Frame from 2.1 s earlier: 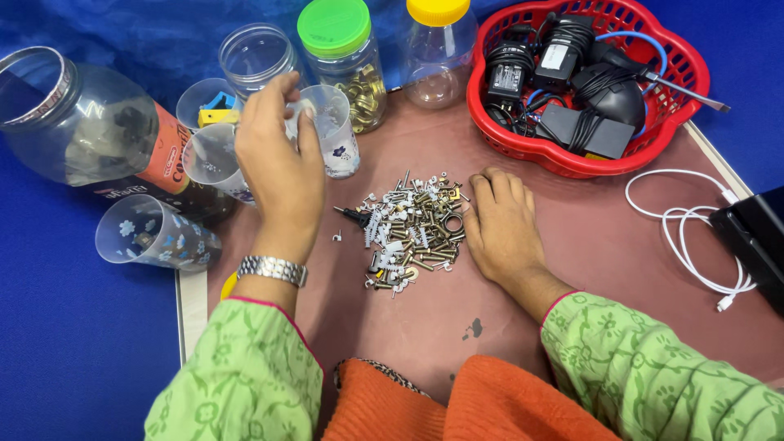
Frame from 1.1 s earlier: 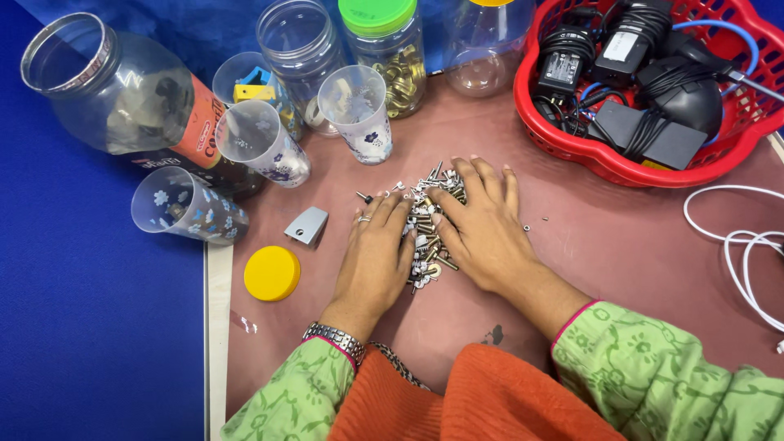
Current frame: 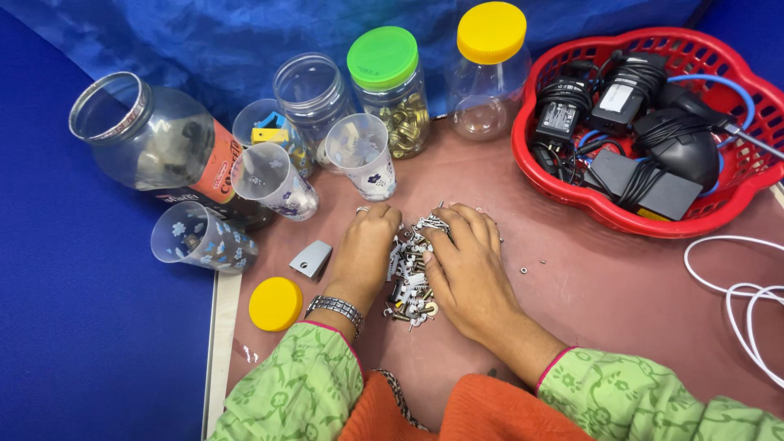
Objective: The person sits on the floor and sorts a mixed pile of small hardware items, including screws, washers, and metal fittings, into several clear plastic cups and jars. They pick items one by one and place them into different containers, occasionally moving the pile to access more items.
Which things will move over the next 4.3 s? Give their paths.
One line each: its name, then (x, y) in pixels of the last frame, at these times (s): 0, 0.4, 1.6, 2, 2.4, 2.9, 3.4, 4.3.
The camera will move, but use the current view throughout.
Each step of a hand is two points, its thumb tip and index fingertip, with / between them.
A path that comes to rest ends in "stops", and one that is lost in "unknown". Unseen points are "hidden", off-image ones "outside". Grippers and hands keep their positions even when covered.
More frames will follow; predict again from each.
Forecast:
pile of screws and small hardware: (416, 269) (434, 265) stops
small white plastic piece: hidden (399, 253) (351, 133) hidden hidden hidden hidden hidden
left hand: (385, 234)/(391, 226) (395, 260)/(393, 247) (351, 292)/(349, 274) (364, 301)/(363, 278) (405, 315)/(400, 264) (407, 227)/(413, 218) (414, 219)/(423, 214) (409, 227)/(405, 224)
right hand: (428, 256)/(425, 230) (418, 262)/(409, 244) (353, 138)/(352, 120) (432, 223)/(431, 214) (449, 284)/(436, 256) (447, 281)/(434, 253) (446, 280)/(433, 254) (446, 286)/(436, 262)

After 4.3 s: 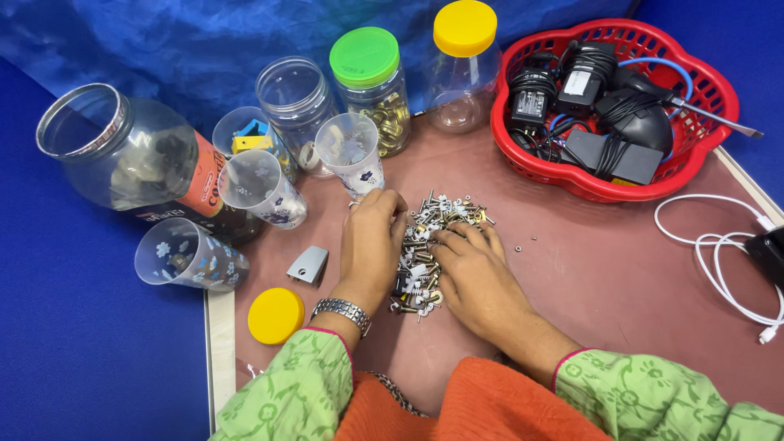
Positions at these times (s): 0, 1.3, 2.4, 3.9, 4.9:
pile of screws and small hardware: (432, 249) (434, 269) (436, 241) (430, 244) (431, 254)
left hand: (403, 219)/(399, 216) (365, 252)/(372, 249) (398, 291)/(384, 250) (376, 233)/(385, 214) (387, 255)/(394, 263)
right hand: (446, 272)/(434, 250) (355, 154)/(355, 136) (416, 289)/(398, 249) (433, 282)/(420, 255) (395, 275)/(388, 254)

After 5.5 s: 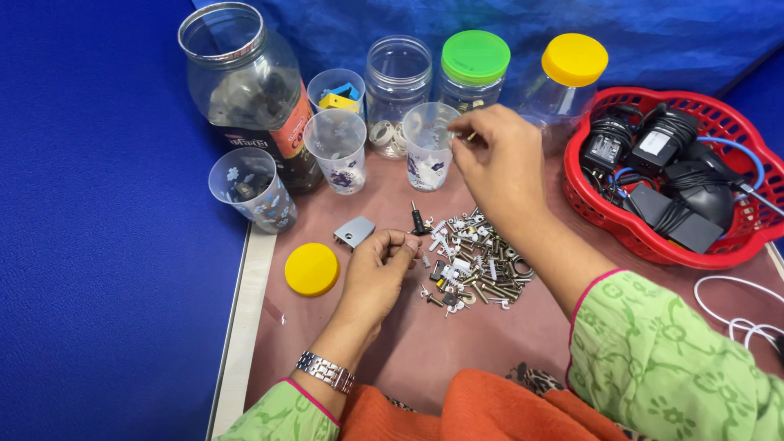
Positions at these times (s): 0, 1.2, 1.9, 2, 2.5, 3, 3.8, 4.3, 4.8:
pile of screws and small hardware: (474, 260) (489, 251) (498, 247) stops
white plastic wall plug: hidden hidden hidden hidden hidden hidden (472, 260) (472, 195) hidden
left hand: (412, 246)/(419, 242) (428, 262)/(431, 237) (442, 221)/(443, 224) (446, 223)/(442, 224) (438, 221)/(443, 226) (441, 227)/(443, 222) (463, 257)/(465, 261) (434, 232)/(437, 240) (416, 236)/(420, 244)
right hand: (454, 144)/(453, 127) (458, 307)/(457, 256) (462, 304)/(464, 254) (462, 303)/(464, 253) (460, 303)/(464, 253) (462, 305)/(461, 257) (488, 266)/(480, 251) (477, 205)/(479, 191) (489, 137)/(487, 129)

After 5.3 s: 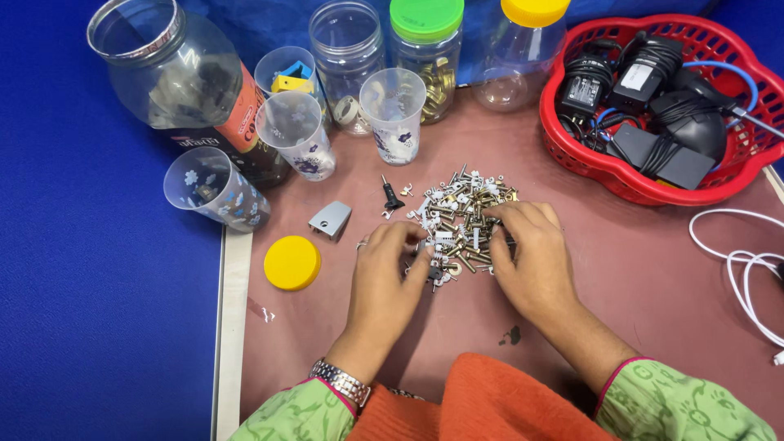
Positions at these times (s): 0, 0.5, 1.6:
left hand: (427, 251)/(419, 239) (459, 286)/(459, 241) (406, 192)/(409, 196)
right hand: (498, 232)/(489, 213) (471, 272)/(467, 226) (477, 285)/(473, 241)

